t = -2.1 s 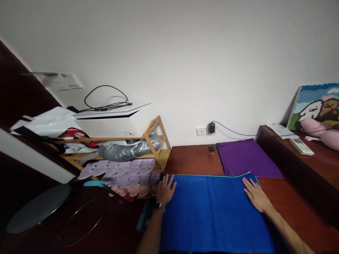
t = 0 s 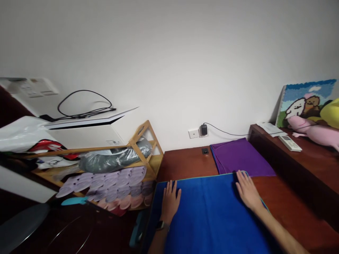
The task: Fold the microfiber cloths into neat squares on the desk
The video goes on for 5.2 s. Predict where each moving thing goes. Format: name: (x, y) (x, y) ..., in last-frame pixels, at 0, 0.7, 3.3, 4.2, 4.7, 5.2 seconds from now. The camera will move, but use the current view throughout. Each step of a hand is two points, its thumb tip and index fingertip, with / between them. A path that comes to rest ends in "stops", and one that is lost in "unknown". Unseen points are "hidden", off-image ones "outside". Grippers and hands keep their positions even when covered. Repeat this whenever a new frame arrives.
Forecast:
blue microfiber cloth with green trim: (209, 215) (209, 215) (207, 221) (178, 235) (175, 231) outside
left hand: (183, 189)/(181, 179) (182, 214)/(181, 199) outside unknown
right hand: (233, 183)/(232, 172) (229, 211)/(228, 195) (239, 165)/(236, 166) (160, 182)/(159, 183) (160, 188)/(158, 188) (163, 183)/(170, 179)

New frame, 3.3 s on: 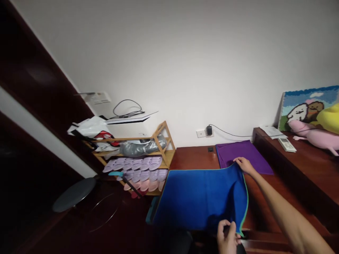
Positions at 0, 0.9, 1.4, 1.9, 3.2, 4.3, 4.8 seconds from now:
blue microfiber cloth with green trim: (204, 198) (183, 207) (181, 206) (169, 210) (187, 199) (196, 194) (194, 197)
right hand: (236, 160)/(233, 161) (171, 168)/(171, 170) (171, 175)/(170, 175) (174, 165)/(178, 165) (224, 165)/(225, 163) (206, 203)/(209, 192) (210, 194)/(208, 184)

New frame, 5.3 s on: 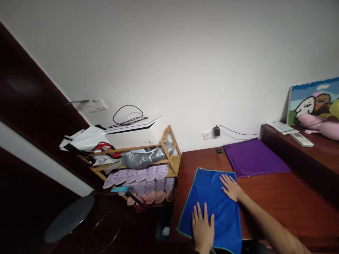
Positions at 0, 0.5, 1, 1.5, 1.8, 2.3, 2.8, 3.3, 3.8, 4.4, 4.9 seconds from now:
left hand: (211, 217)/(206, 205) (212, 195)/(210, 185) (226, 184)/(224, 176) (200, 183)/(197, 176) (198, 180)/(196, 172) (215, 180)/(213, 172) (199, 176)/(197, 169) (220, 178)/(218, 170) (199, 181)/(196, 174) (221, 187)/(220, 179) (202, 193)/(199, 184)
right hand: (222, 188)/(220, 178) (224, 186)/(226, 177) (227, 183)/(228, 174) (226, 183)/(227, 174) (224, 180)/(225, 172) (224, 179)/(225, 171) (222, 175)/(223, 168) (222, 179)/(223, 171) (222, 179)/(223, 171) (226, 188)/(226, 179) (224, 188)/(227, 178)

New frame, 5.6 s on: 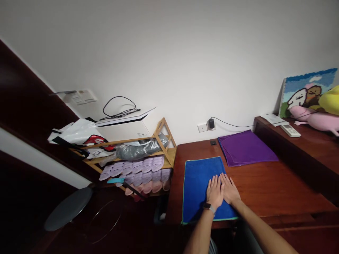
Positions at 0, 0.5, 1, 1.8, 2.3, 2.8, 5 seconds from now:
left hand: (220, 185)/(218, 176) (194, 191)/(190, 182) (218, 194)/(215, 183) (196, 212)/(192, 199) (201, 173)/(197, 166) (196, 168)/(193, 162) unknown
right hand: (220, 186)/(219, 176) (219, 183)/(220, 174) (222, 195)/(222, 184) (224, 197)/(224, 185) (214, 170)/(215, 163) (213, 165)/(215, 159) (239, 218)/(236, 201)

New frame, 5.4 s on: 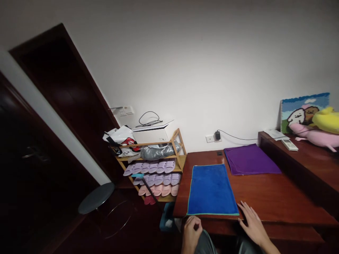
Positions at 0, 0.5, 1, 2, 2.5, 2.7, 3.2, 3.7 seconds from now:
blue microfiber cloth with green trim: (211, 188) (211, 188) (212, 190) (258, 187) (250, 133) (247, 149) (248, 159) (255, 178)
purple microfiber cloth stack: (250, 159) (250, 159) (250, 159) (250, 159) (250, 159) (250, 159) (228, 155) (228, 169)
left hand: (199, 221)/(201, 227) (199, 217)/(201, 206) (191, 217)/(198, 214) (222, 147)/(224, 148) (231, 134)/(232, 134) (238, 159)/(239, 161) (236, 161)/(230, 161) (235, 178)/(232, 176)
right hand: (239, 218)/(237, 205) (239, 220)/(231, 207) (238, 218)/(234, 219) (281, 144)/(277, 145) (273, 127)/(271, 126) (273, 154)/(270, 153) (265, 159)/(270, 161) unknown

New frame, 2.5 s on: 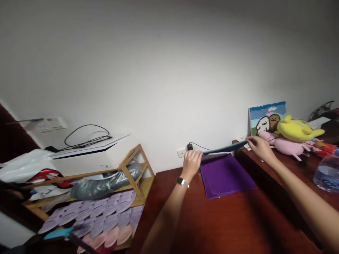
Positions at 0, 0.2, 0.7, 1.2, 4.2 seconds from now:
blue microfiber cloth with green trim: (225, 149) (223, 166) (226, 175) (234, 206) outside
purple microfiber cloth stack: (226, 175) (226, 175) (207, 168) (203, 196) hidden
left hand: (202, 155)/(203, 154) (213, 184)/(215, 186) (212, 182)/(207, 182) (211, 214)/(209, 208) outside
right hand: (247, 142)/(245, 140) (250, 171)/(247, 170) (242, 175)/(248, 175) unknown

